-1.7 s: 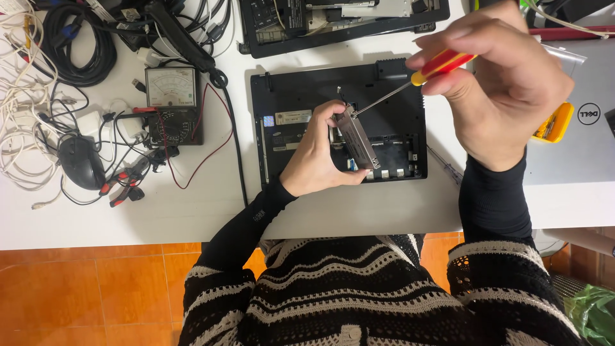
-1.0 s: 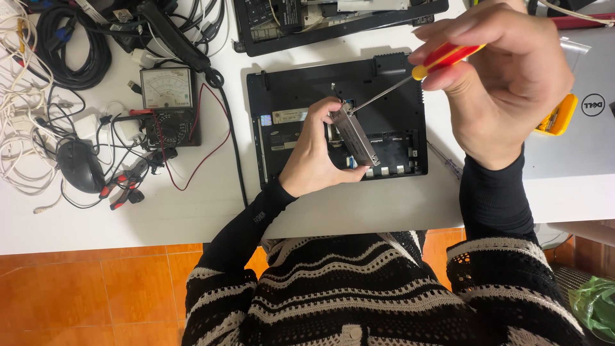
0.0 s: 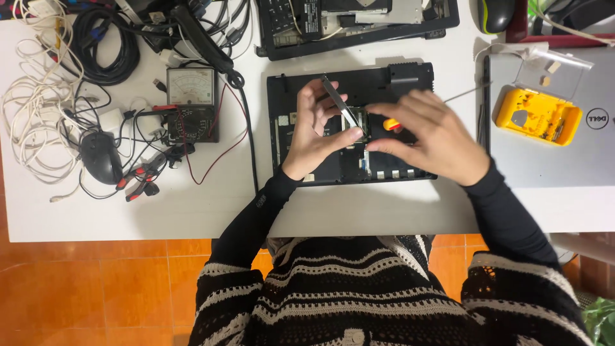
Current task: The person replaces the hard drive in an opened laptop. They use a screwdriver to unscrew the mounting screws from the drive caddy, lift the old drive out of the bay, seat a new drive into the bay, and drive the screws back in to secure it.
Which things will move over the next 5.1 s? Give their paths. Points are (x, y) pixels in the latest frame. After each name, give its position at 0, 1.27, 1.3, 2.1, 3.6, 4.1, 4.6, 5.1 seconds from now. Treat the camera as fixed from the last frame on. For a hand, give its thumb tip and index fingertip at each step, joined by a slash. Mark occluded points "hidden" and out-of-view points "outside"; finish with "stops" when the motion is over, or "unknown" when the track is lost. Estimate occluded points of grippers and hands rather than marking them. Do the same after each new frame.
red and yellow screwdriver: (432, 106) (431, 112) (431, 113) (490, 143) outside (568, 123) (572, 121) (577, 119)
hard drive in metal caddy: (340, 104) (349, 109) (349, 109) (349, 111) (353, 121) stops
left hand: (357, 137)/(326, 81) (366, 146)/(328, 85) (366, 146)/(329, 84) (365, 139)/(322, 75) (368, 145)/(338, 104) stops
right hand: (373, 145)/(376, 106) (372, 139)/(365, 116) (372, 138)/(365, 116) (465, 136)/(477, 119) (584, 126)/(592, 126) (570, 121)/(588, 126) (583, 122)/(597, 127) (578, 117)/(597, 115)

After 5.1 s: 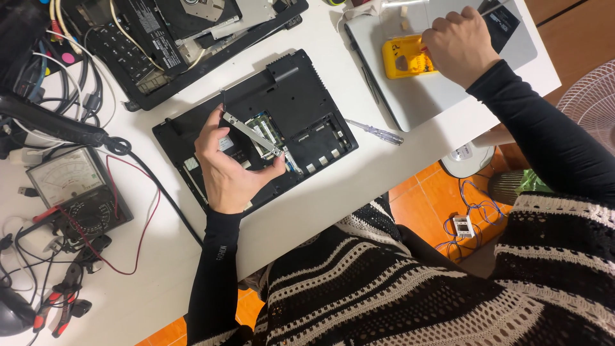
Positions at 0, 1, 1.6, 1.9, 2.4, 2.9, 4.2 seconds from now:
red and yellow screwdriver: (428, 50) (435, 48) (458, 35) (343, 121) (319, 112) (323, 99) (321, 95)
right hand: (427, 48)/(438, 41) (433, 49)/(438, 45) (433, 48)/(431, 48) (327, 124)/(324, 122) (284, 152)/(283, 144) (288, 150)/(281, 141) (290, 147)/(282, 140)

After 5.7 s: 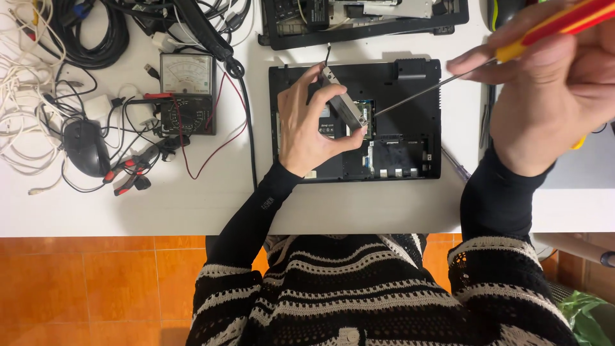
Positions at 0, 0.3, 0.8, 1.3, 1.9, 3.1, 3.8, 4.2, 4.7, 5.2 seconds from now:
red and yellow screwdriver: (500, 58) (462, 66) (452, 71) (442, 73) (412, 85) (412, 92) (415, 94) (410, 94) (416, 90) (420, 87)
hard drive in metal caddy: (343, 101) (343, 100) (344, 101) (344, 100) (339, 101) (338, 103) (338, 102) (337, 102) (333, 102) (328, 97)
left hand: (359, 129)/(342, 89) (359, 130)/(343, 90) (359, 130)/(343, 91) (358, 131)/(342, 92) (353, 127)/(339, 91) (351, 128)/(336, 91) (351, 128)/(336, 91) (352, 129)/(336, 91) (349, 128)/(327, 84) (347, 122)/(302, 74)
right hand: (542, 47)/(534, 21) (495, 54)/(499, 33) (471, 66)/(478, 44) (456, 65)/(468, 45) (409, 90)/(437, 50) (410, 96)/(415, 60) (413, 110)/(438, 69) (405, 109)/(432, 72) (417, 88)/(442, 67) (417, 81)/(440, 66)

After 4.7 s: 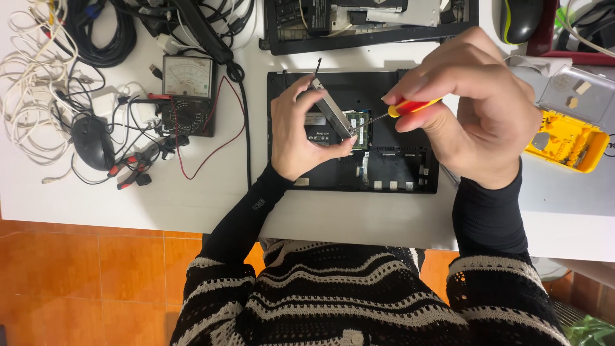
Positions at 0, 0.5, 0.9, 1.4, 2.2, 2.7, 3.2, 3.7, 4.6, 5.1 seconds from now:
red and yellow screwdriver: (394, 111) (395, 109) (448, 93) (431, 101) (432, 113) (431, 113) (444, 107) (426, 115) (435, 118) (428, 120)
hard drive in metal caddy: (332, 111) (327, 106) (319, 98) (341, 105) (359, 150) (352, 149) (357, 133) (354, 132) (350, 130) (352, 137)
left hand: (348, 137)/(324, 94) (347, 131)/(300, 83) (341, 124)/(291, 76) (330, 112)/(318, 70) (354, 180)/(360, 104) (347, 181)/(348, 112) (357, 177)/(352, 104) (346, 172)/(338, 106) (352, 146)/(332, 106) (357, 162)/(342, 112)
right hand: (396, 109)/(420, 90) (394, 103)/(417, 89) (466, 113)/(483, 70) (355, 140)/(360, 106) (361, 161)/(362, 130) (356, 161)/(362, 127) (360, 156)/(376, 106) (373, 173)/(399, 94) (366, 155)/(381, 124) (368, 171)/(392, 114)

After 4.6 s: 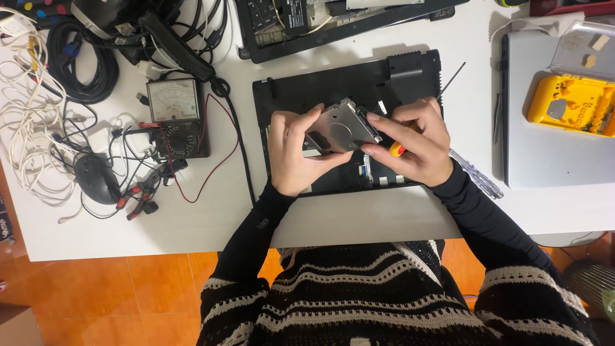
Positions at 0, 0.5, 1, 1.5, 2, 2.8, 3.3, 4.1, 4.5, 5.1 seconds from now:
red and yellow screwdriver: (432, 106) (425, 109) (426, 103) (428, 100) (417, 104) outside (487, 129) (460, 107) stops
hard drive in metal caddy: (342, 129) (345, 136) (344, 134) (342, 123) (347, 135) (289, 103) (291, 91) (298, 86) (316, 105) (359, 128)
left hand: (348, 144)/(319, 107) (353, 161)/(331, 111) (305, 143)/(361, 135) (309, 121)/(352, 111) (342, 165)/(350, 104) (263, 114)/(300, 84) (257, 99)/(297, 76) (269, 96)/(303, 65) (326, 140)/(301, 69) (362, 159)/(340, 104)
right hand: (363, 152)/(374, 119) (366, 169)/(384, 108) (362, 151)/(381, 94) (351, 168)/(374, 86) (341, 172)/(362, 95) (605, 173)/(607, 136) (490, 148)/(494, 136) (461, 158)/(468, 151) (464, 142)/(467, 137) (368, 149)/(371, 143)

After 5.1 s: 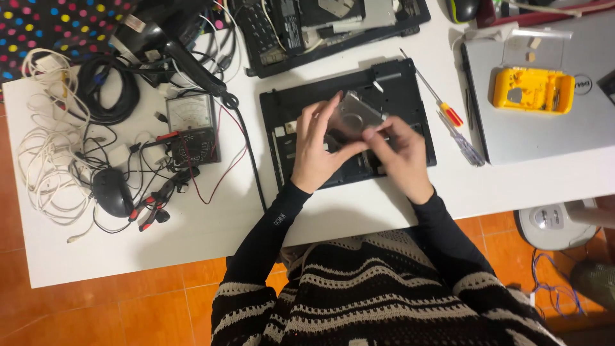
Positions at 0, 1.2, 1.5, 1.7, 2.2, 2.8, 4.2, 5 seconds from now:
hard drive in metal caddy: (357, 118) (377, 115) (392, 131) (391, 139) (385, 156) stops
left hand: (362, 145)/(338, 96) (346, 159)/(338, 123) (339, 176)/(326, 107) (341, 186)/(334, 117) (354, 188)/(345, 138) (358, 188)/(348, 143) (361, 184)/(344, 144) (363, 185)/(366, 159)
right hand: (366, 137)/(368, 133) (381, 146)/(386, 92) (400, 162)/(396, 109) (400, 163)/(393, 118) (397, 175)/(382, 138) (393, 176)/(379, 137) (398, 180)/(379, 137) (408, 179)/(393, 130)

